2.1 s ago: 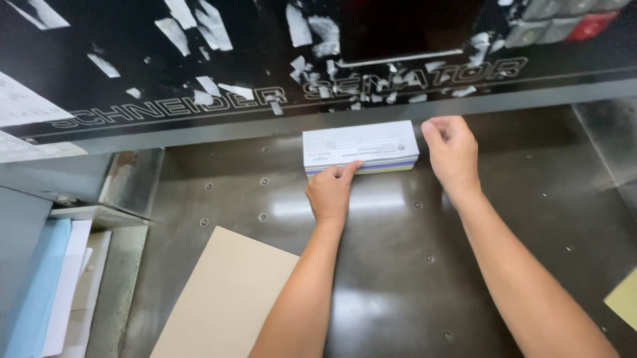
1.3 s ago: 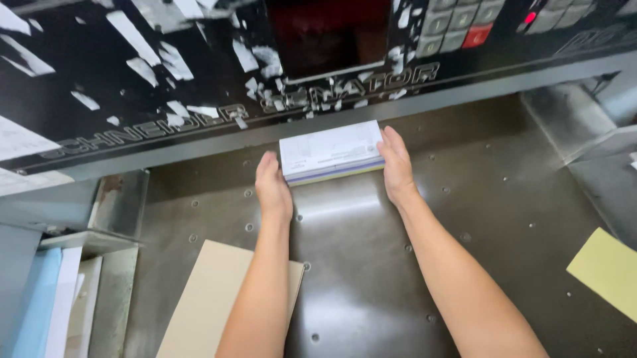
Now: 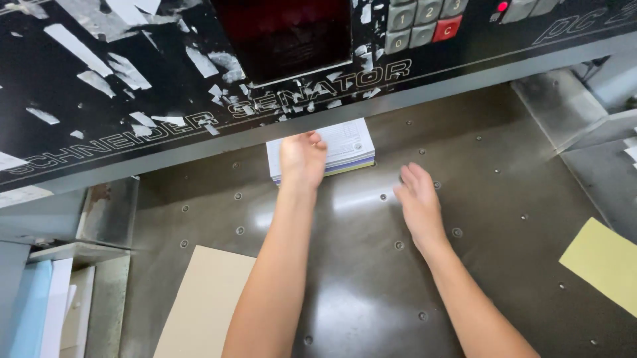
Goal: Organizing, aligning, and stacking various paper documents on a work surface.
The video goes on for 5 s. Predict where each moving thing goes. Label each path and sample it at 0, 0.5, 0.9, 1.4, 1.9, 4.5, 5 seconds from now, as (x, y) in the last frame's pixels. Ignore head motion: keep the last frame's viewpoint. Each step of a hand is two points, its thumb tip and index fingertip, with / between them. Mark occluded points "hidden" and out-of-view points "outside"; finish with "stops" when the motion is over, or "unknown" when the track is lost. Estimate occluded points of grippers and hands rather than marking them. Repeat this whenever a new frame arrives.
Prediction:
left hand: (301, 123)/(305, 124) (290, 91)/(301, 76) (283, 80)/(296, 61) (373, 331)/(374, 299) outside outside outside
right hand: (398, 188)/(410, 165) (574, 306)/(548, 298) (632, 332)/(592, 311) unknown

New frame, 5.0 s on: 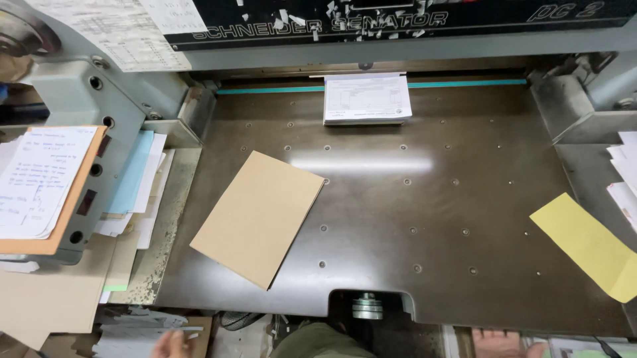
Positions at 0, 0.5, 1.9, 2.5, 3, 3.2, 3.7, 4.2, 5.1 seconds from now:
stack of printed multicolour forms: hidden hidden hidden hidden hidden (374, 88) (342, 132) (350, 146) (295, 162)
white cover sheet with handwritten label: (358, 76) (358, 76) hidden hidden hidden hidden (346, 111) (355, 118) (279, 133)
tan cardboard sheet: (259, 219) (259, 219) (259, 219) (259, 219) (259, 219) (259, 219) (259, 219) (259, 219) (327, 267)
left hand: (181, 326)/(175, 324) (246, 209)/(234, 192) (362, 128)/(348, 118) (347, 91)/(348, 88) (341, 98)/(338, 103) (338, 103)/(330, 95) (312, 145)/(301, 131) (291, 180)/(280, 159) (307, 264)/(299, 236)

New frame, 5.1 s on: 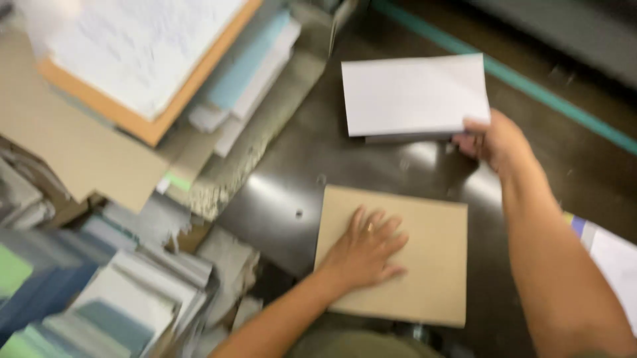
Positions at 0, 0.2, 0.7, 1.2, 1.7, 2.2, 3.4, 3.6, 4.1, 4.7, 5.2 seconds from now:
stack of printed multicolour forms: (612, 259) (612, 259) (612, 259) (612, 259) (589, 269) (563, 357) (525, 338) (518, 345) (521, 337) (552, 319) (545, 320)
stack of printed multicolour forms: (413, 137) (376, 161) (319, 162) stops
white cover sheet with handwritten label: (415, 95) (369, 122) (288, 139) stops
tan cardboard sheet: (393, 256) (393, 254) (364, 241) (359, 223) stops
left hand: (402, 270)/(401, 234) (404, 264)/(399, 229) (405, 248)/(393, 216) (535, 208)/(528, 186) (558, 252)/(531, 252) (560, 311)/(530, 290) (529, 290)/(490, 286) (532, 307)/(494, 296) (520, 303)/(496, 284) (532, 322)/(535, 268) (522, 326)/(527, 284)
right hand: (466, 123)/(462, 116) (425, 124)/(424, 117) (405, 132)/(414, 119) (602, 307)/(582, 290) (635, 337)/(590, 312) outside outside outside outside/(560, 344) outside outside/(614, 348)

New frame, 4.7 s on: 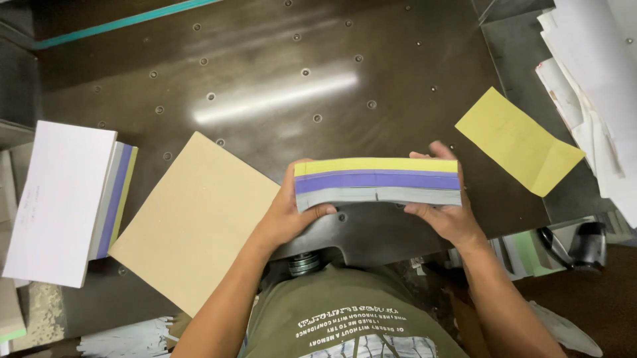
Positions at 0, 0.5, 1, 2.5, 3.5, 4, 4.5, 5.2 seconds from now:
stack of printed multicolour forms: (377, 184) (379, 187) (378, 204) (362, 218) (272, 128) (127, 68) (57, 64) (77, 54)
left hand: (335, 210)/(316, 159) (338, 217)/(320, 177) (334, 230)/(315, 188) (346, 275)/(322, 241) (279, 212)/(261, 195) (93, 340)/(79, 338) (147, 320)/(140, 322) (228, 299)/(223, 308)
right hand: (409, 208)/(439, 151) (407, 209)/(424, 174) (406, 217)/(411, 187) (442, 265)/(403, 244) (336, 142)/(330, 134) (175, 82)/(177, 77) (92, 76)/(104, 71) (74, 40)/(97, 35)

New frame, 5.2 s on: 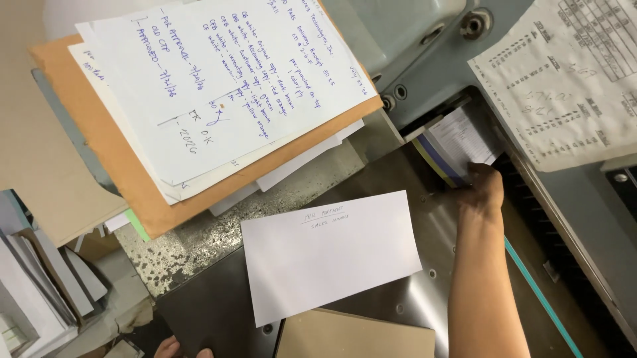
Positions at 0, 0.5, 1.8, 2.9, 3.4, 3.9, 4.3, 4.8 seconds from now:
stack of printed multicolour forms: (456, 145) (463, 159) (450, 150) (471, 197) (505, 267) (593, 316) outside outside
left hand: (201, 337)/(179, 335) (206, 343)/(176, 341) (194, 345)/(165, 340) (195, 337)/(170, 334) (186, 307)/(161, 302) outside/(441, 331) (535, 310)/(501, 280) (537, 289)/(520, 265)
right hand: (487, 162)/(476, 159) (482, 156)/(473, 157) (487, 167)/(461, 161) (495, 228)/(489, 225) (510, 301)/(499, 292) (534, 320)/(507, 306) (550, 343)/(537, 327) (580, 329)/(569, 312)

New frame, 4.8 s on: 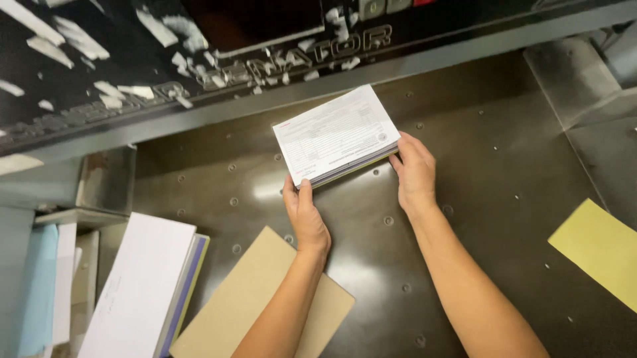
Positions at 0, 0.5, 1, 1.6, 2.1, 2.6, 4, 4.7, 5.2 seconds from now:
stack of printed multicolour forms: (336, 137) hidden hidden hidden hidden (280, 133) stops
white cover sheet with handwritten label: (137, 290) (137, 290) (137, 290) (137, 290) (137, 290) (137, 290) (152, 273) (96, 246) (275, 335)
tan cardboard sheet: (257, 306) (257, 306) (257, 306) (257, 306) (257, 306) (238, 332) outside outside outside
left hand: (302, 183)/(293, 172) (284, 108)/(287, 105) (294, 114)/(291, 109) (294, 118)/(286, 114) (288, 130)/(273, 120) outside/(200, 357) outside outside outside
right hand: (403, 141)/(394, 132) (379, 81)/(381, 81) (372, 94)/(374, 88) (367, 94)/(377, 85) (352, 135)/(369, 111) (291, 322)/(296, 285) outside/(447, 344) outside outside

